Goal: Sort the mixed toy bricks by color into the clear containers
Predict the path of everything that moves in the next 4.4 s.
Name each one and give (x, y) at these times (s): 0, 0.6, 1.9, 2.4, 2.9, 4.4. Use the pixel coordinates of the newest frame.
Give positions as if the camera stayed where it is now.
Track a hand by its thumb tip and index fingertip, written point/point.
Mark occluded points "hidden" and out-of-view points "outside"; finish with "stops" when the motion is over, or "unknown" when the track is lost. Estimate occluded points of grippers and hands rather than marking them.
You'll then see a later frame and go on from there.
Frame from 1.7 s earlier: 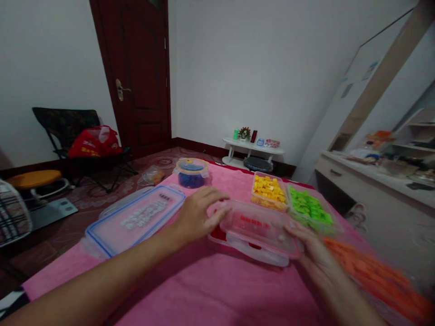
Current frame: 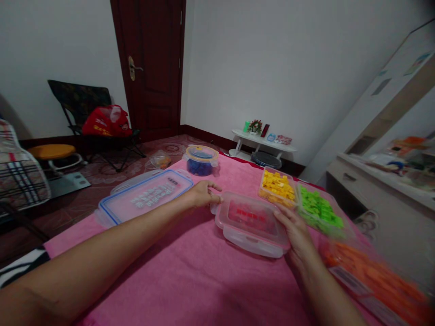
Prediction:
left hand: (225, 201)/(221, 192) (227, 205)/(223, 193) (229, 223)/(230, 181) (228, 200)/(229, 186) (231, 201)/(217, 202) unknown
right hand: (273, 210)/(274, 202) (272, 211)/(275, 203) (277, 219)/(272, 227) (274, 219)/(269, 226) (277, 213)/(270, 209) (267, 216)/(265, 206)

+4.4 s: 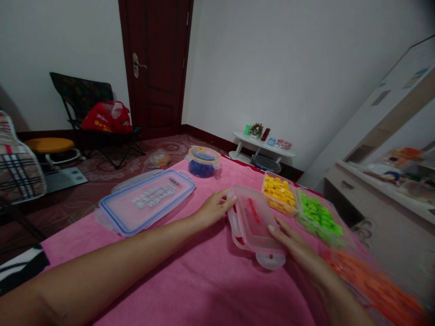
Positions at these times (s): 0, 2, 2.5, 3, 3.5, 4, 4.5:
small clear lid with red lettering: (256, 220) (250, 220) (251, 219) (253, 220) (254, 222) (253, 222) (253, 205)
clear container of red bricks: (251, 227) (248, 229) (249, 229) (251, 229) (252, 230) (251, 230) (249, 217)
right hand: (271, 222)/(267, 211) (260, 231)/(262, 210) (260, 230)/(262, 210) (262, 211)/(259, 199) (278, 219)/(274, 218) (277, 240)/(265, 246) (273, 224)/(260, 222)

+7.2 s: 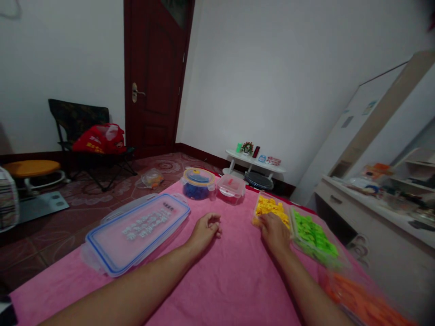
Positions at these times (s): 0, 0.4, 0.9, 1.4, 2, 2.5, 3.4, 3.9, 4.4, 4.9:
clear container of yellow bricks: (272, 212) (259, 241) (253, 263) (250, 252) (254, 265) stops
blue-rimmed lid with black writing: (141, 229) (141, 229) (141, 229) (143, 228) (145, 226) (146, 233) (155, 217) (268, 213) (251, 225) (240, 245)
round yellow toy brick: hidden hidden (224, 300) (156, 318) hidden hidden hidden hidden hidden hidden
left hand: (220, 224)/(220, 217) (218, 216)/(218, 212) (205, 202)/(207, 196) unknown
right hand: (265, 222)/(261, 219) (237, 260)/(237, 269) (249, 321)/outside (271, 281)/(264, 291) outside/(138, 309) (238, 245)/(225, 242) (251, 239)/(247, 218) (300, 233)/(297, 218) (281, 236)/(279, 240) (271, 256)/(283, 286)

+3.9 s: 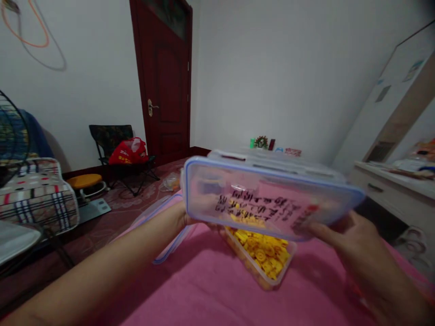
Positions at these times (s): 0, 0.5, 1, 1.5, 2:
blue-rimmed lid with black writing: (266, 198) (257, 214) (250, 234) stops
left hand: (228, 194)/(237, 213) (225, 196)/(216, 209) (217, 204)/(207, 215) (219, 204)/(210, 198) (238, 228)/(244, 216)
right hand: (304, 217)/(303, 204) (292, 224)/(291, 229) (284, 246)/(299, 275) (288, 248)/(296, 252) (265, 247)/(264, 225)

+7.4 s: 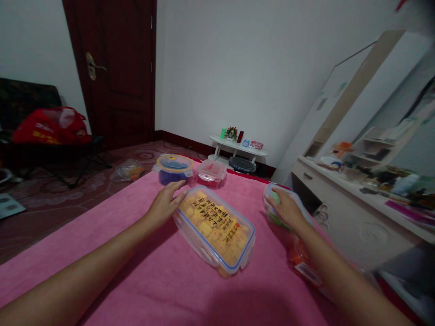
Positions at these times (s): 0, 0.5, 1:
left hand: (186, 191)/(187, 183) (178, 198)/(178, 200) (184, 194)/(182, 194)

